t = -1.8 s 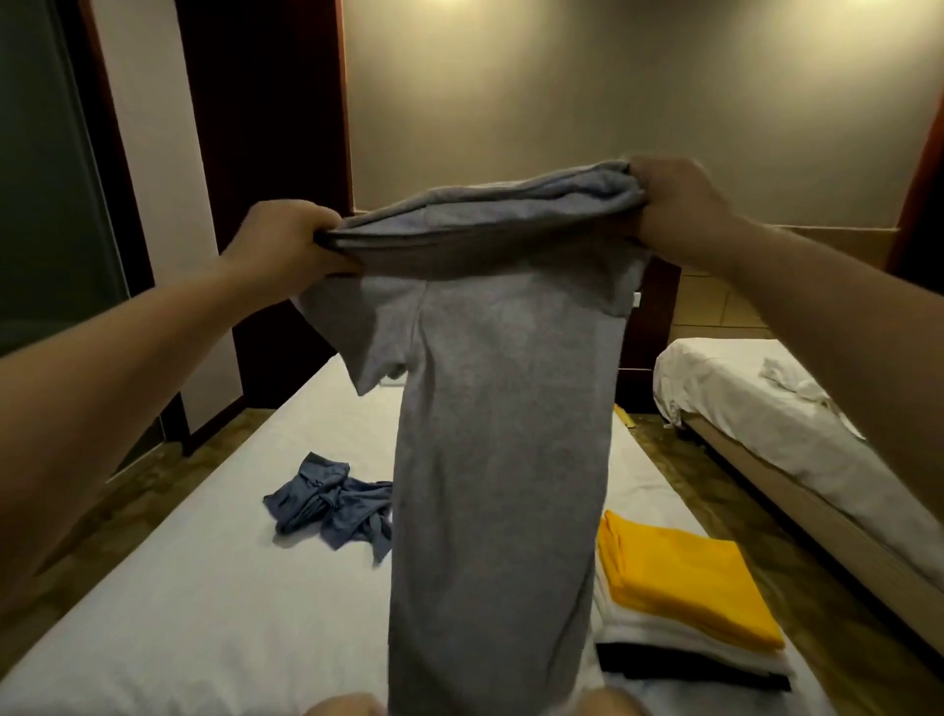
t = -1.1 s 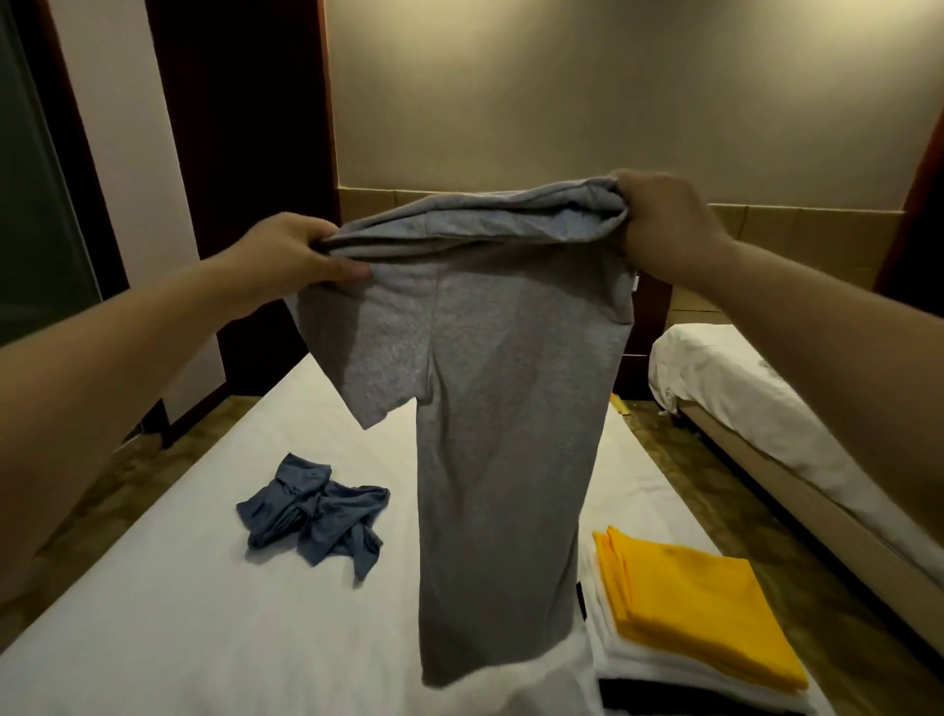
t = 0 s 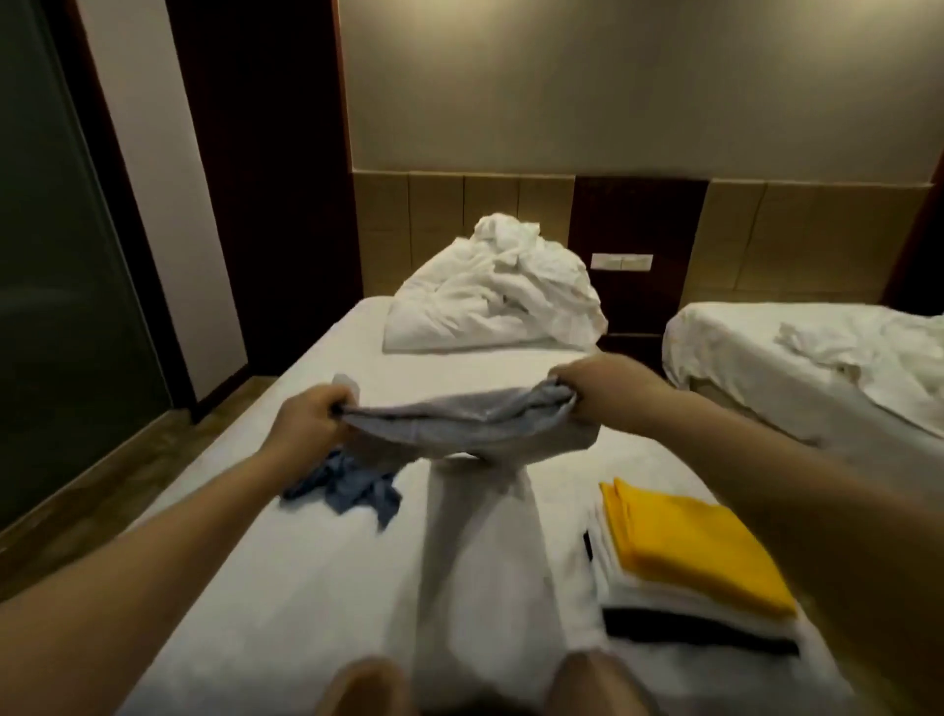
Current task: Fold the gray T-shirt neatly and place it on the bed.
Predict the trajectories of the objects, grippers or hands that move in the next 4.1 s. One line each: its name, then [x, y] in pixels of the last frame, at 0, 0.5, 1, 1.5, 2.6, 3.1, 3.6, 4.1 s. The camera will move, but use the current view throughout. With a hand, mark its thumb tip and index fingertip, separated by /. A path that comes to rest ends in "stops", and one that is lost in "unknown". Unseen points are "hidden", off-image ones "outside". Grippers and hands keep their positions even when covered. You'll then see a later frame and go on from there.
gray T-shirt: [479, 509] [469, 661] [466, 695] [463, 707] [478, 710] [462, 679] [474, 651] [461, 661]
left hand: [358, 419]/[352, 426] outside outside outside outside outside outside outside
right hand: [561, 395]/[550, 387] outside outside outside outside outside/[454, 712] [395, 702]/[405, 689] [464, 670]/[468, 640]

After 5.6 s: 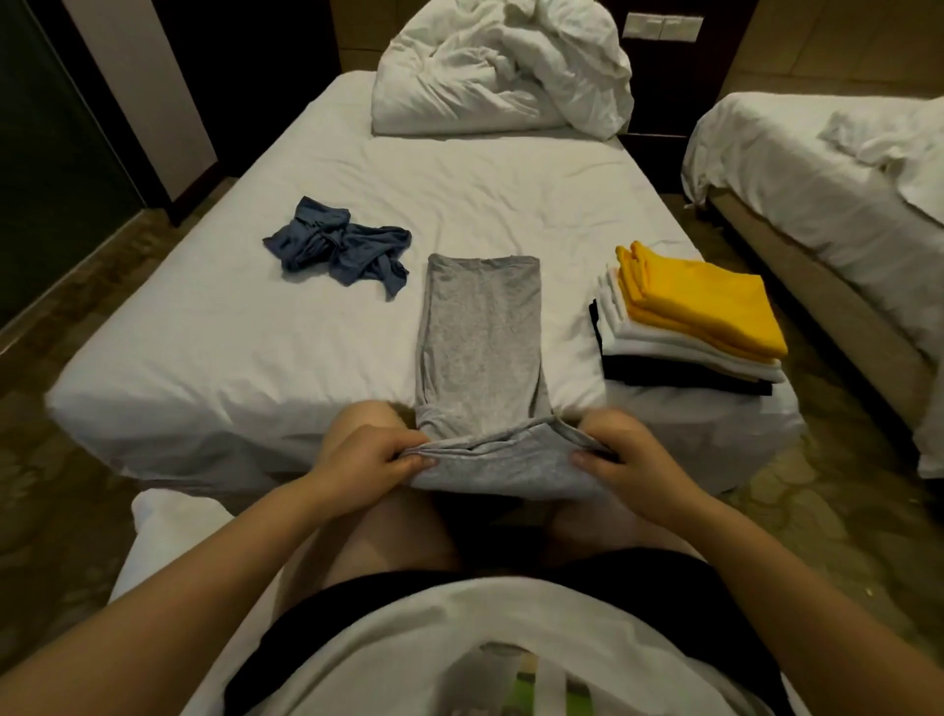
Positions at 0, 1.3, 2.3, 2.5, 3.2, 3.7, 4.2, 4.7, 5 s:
gray T-shirt: [484, 384] [484, 341] [480, 327] [482, 326] [485, 314] stops
left hand: [440, 447]/[414, 460] [442, 268]/[444, 271] [435, 401]/[435, 379] [422, 387]/[425, 386] [433, 334]/[429, 340] [441, 267]/[433, 281] [437, 301]/[414, 292] [446, 300]/[437, 291] [477, 321]/[469, 315]
right hand: [563, 449]/[580, 461] [526, 246]/[535, 261] [530, 408]/[527, 387] [536, 399]/[528, 391] [552, 328]/[546, 348] [536, 273]/[534, 294] [529, 311]/[551, 304] [512, 314]/[517, 300] [497, 317]/[518, 296]

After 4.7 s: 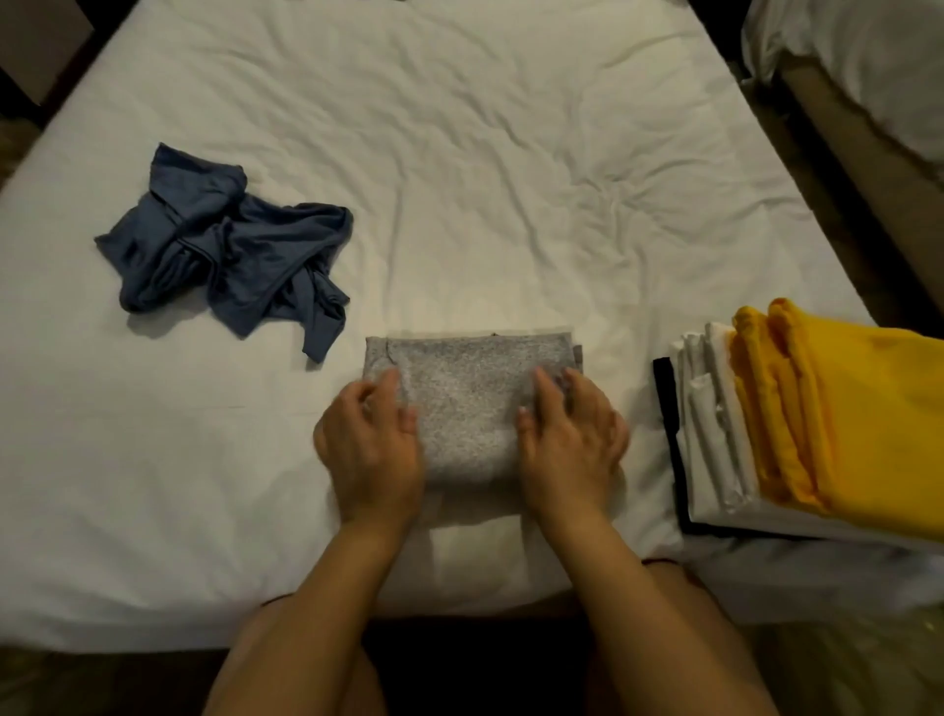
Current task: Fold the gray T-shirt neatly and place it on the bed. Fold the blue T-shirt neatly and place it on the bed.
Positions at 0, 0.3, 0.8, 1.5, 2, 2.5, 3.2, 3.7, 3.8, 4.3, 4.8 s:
gray T-shirt: [472, 410] [472, 410] [473, 411] outside outside [911, 440] stops
left hand: [407, 405]/[391, 372] [465, 407]/[453, 380] [410, 391]/[382, 352] [753, 369]/[696, 221] [866, 370]/[799, 276] [903, 379]/[857, 307] [935, 363]/[879, 278] [371, 410]/[322, 304] [264, 404]/[212, 315] [205, 326]/[162, 284] [227, 310]/[194, 262]
right hand: [526, 405]/[534, 369] [500, 394]/[533, 348] [528, 388]/[555, 343] outside outside [884, 358]/[893, 300] [917, 352]/[928, 301] [573, 361]/[546, 311] [467, 348]/[457, 305] [291, 288]/[298, 280] [248, 267]/[265, 286]

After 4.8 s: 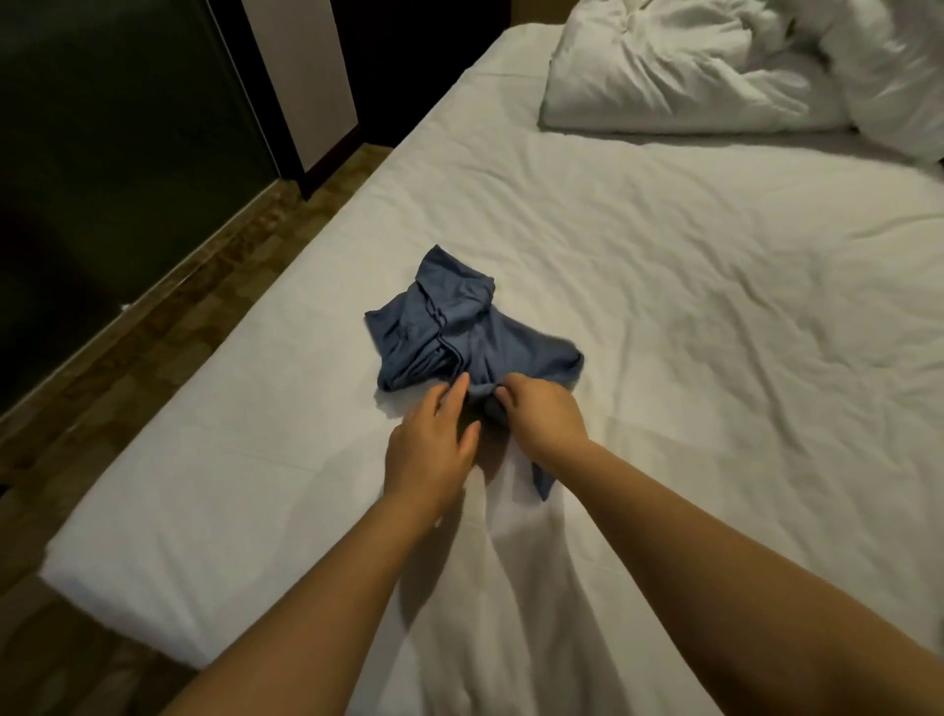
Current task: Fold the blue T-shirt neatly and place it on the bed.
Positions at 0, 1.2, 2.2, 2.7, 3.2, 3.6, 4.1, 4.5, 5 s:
blue T-shirt: [472, 343] [848, 581] outside outside [833, 663] outside outside outside outside

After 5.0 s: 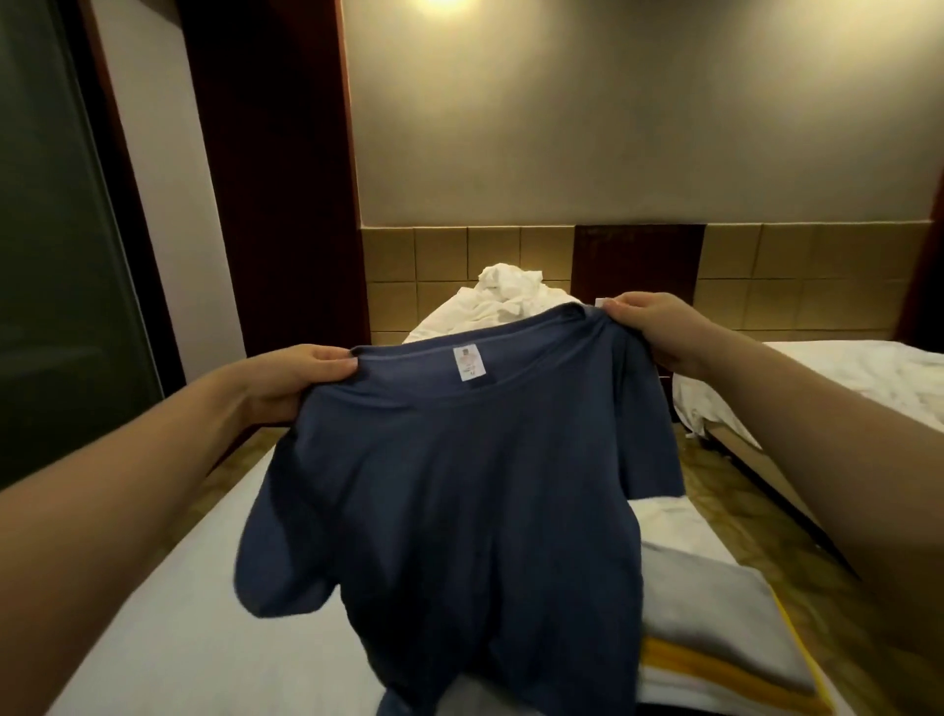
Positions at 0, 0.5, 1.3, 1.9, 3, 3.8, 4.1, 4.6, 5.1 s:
blue T-shirt: [479, 517] [494, 517] [514, 452] [503, 487] [478, 618] [441, 418] [489, 406] [527, 440] [523, 462]
left hand: [380, 370]/[378, 382] [375, 332]/[372, 344] [368, 212]/[381, 229] [418, 285]/[432, 302] [499, 434]/[495, 430] [443, 246]/[454, 249] [450, 288]/[451, 261] [483, 359]/[489, 371] [495, 334]/[498, 338]
right hand: [599, 305]/[589, 321] [608, 309]/[608, 324] [655, 241]/[654, 272] [581, 288]/[561, 299] [493, 451]/[469, 444] [450, 240]/[453, 259] [467, 217]/[472, 241] [523, 253]/[526, 277] [503, 307]/[508, 316]

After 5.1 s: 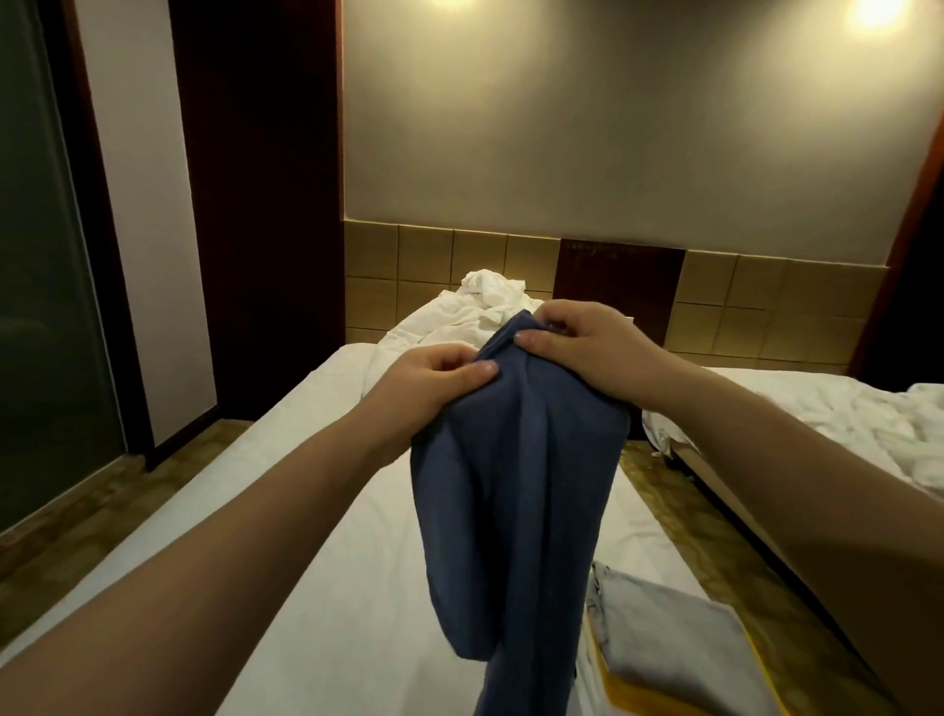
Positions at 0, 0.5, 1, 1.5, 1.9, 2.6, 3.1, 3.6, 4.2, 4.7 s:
blue T-shirt: [519, 502] [438, 506] [430, 534] [480, 520] [524, 515] [468, 582] [432, 529] [469, 536] [482, 457] [503, 480]
left hand: [497, 357]/[500, 361] [447, 338]/[454, 358] [476, 349]/[483, 361] [461, 425]/[462, 366] [490, 482]/[491, 481] [387, 411]/[401, 406] [302, 334]/[325, 315] [313, 364]/[324, 358] [334, 322]/[344, 316] [335, 311]/[346, 309]
right hand: [509, 329]/[513, 339] [548, 415]/[552, 408] [451, 398]/[477, 318] [478, 339]/[481, 345] [513, 330]/[518, 332] [571, 527]/[550, 505] [525, 429]/[515, 411] [563, 371]/[572, 369] [599, 318]/[593, 321] [595, 282]/[589, 293]

